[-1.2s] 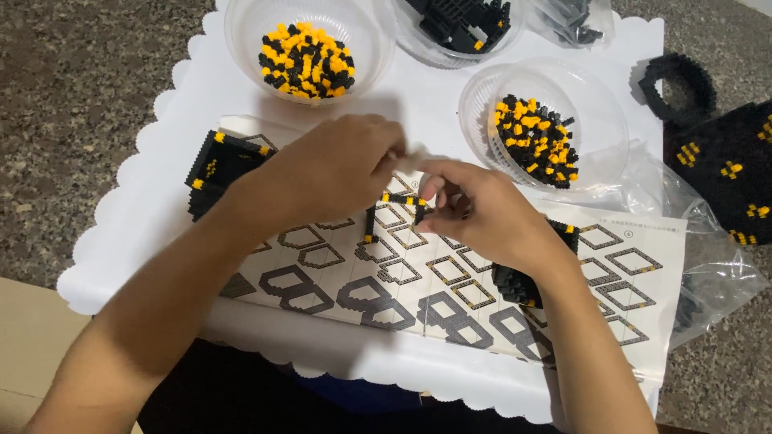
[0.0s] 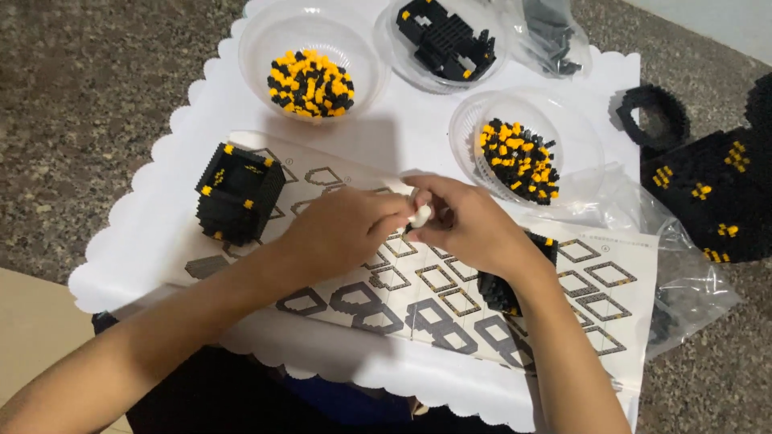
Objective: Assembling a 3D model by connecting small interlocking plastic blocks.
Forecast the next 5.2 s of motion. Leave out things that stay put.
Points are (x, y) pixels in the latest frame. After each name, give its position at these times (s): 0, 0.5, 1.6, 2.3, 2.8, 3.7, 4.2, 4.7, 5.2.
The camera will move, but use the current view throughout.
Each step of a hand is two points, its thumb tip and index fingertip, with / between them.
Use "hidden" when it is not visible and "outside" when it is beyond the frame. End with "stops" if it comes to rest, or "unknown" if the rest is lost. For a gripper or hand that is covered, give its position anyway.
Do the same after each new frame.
small black and yellow block frame: (409, 225) (408, 218) (387, 212) (384, 217) (384, 228) (409, 232) (392, 219) (433, 181) (418, 154)
small white plastic block tool: (420, 216) (427, 192) hidden hidden hidden (405, 215) hidden hidden hidden
left hand: (398, 197)/(395, 221) (402, 198)/(412, 198) (360, 207)/(370, 204) (336, 251)/(346, 243) (337, 260)/(349, 253) (386, 223)/(390, 221) (359, 196)/(359, 189) (436, 171)/(440, 164) (413, 155)/(414, 149)
right hand: (415, 237)/(408, 185) (416, 235)/(410, 191) (409, 239)/(399, 193) (410, 247)/(397, 192) (410, 256)/(398, 198) (408, 254)/(399, 198) (415, 248)/(403, 193) (431, 216)/(430, 192) (540, 138)/(548, 118)

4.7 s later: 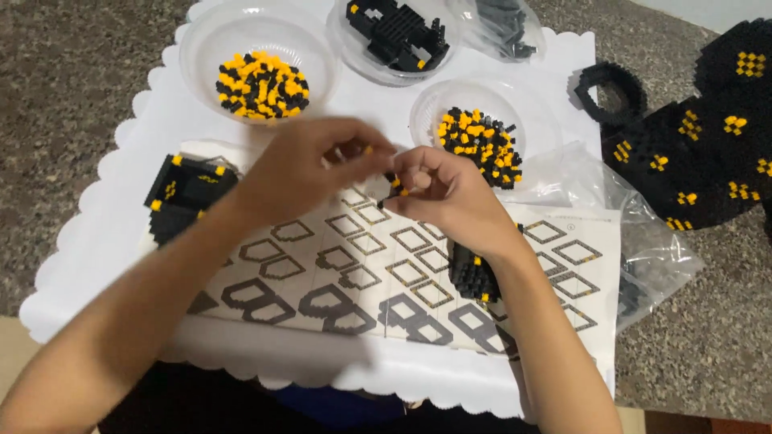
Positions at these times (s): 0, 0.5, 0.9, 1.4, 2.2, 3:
small black and yellow block frame: (386, 172) (368, 147) (370, 149) (373, 156) (370, 152) (360, 142)
left hand: (384, 162)/(390, 155) (363, 148)/(364, 142) (366, 148)/(365, 147) (369, 153)/(368, 150) (367, 150)/(365, 145) (357, 139)/(355, 137)
right hand: (390, 209)/(388, 184) (488, 120)/(494, 99) (513, 122)/(510, 108) (505, 143)/(500, 122) (498, 153)/(495, 127) (501, 165)/(492, 131)

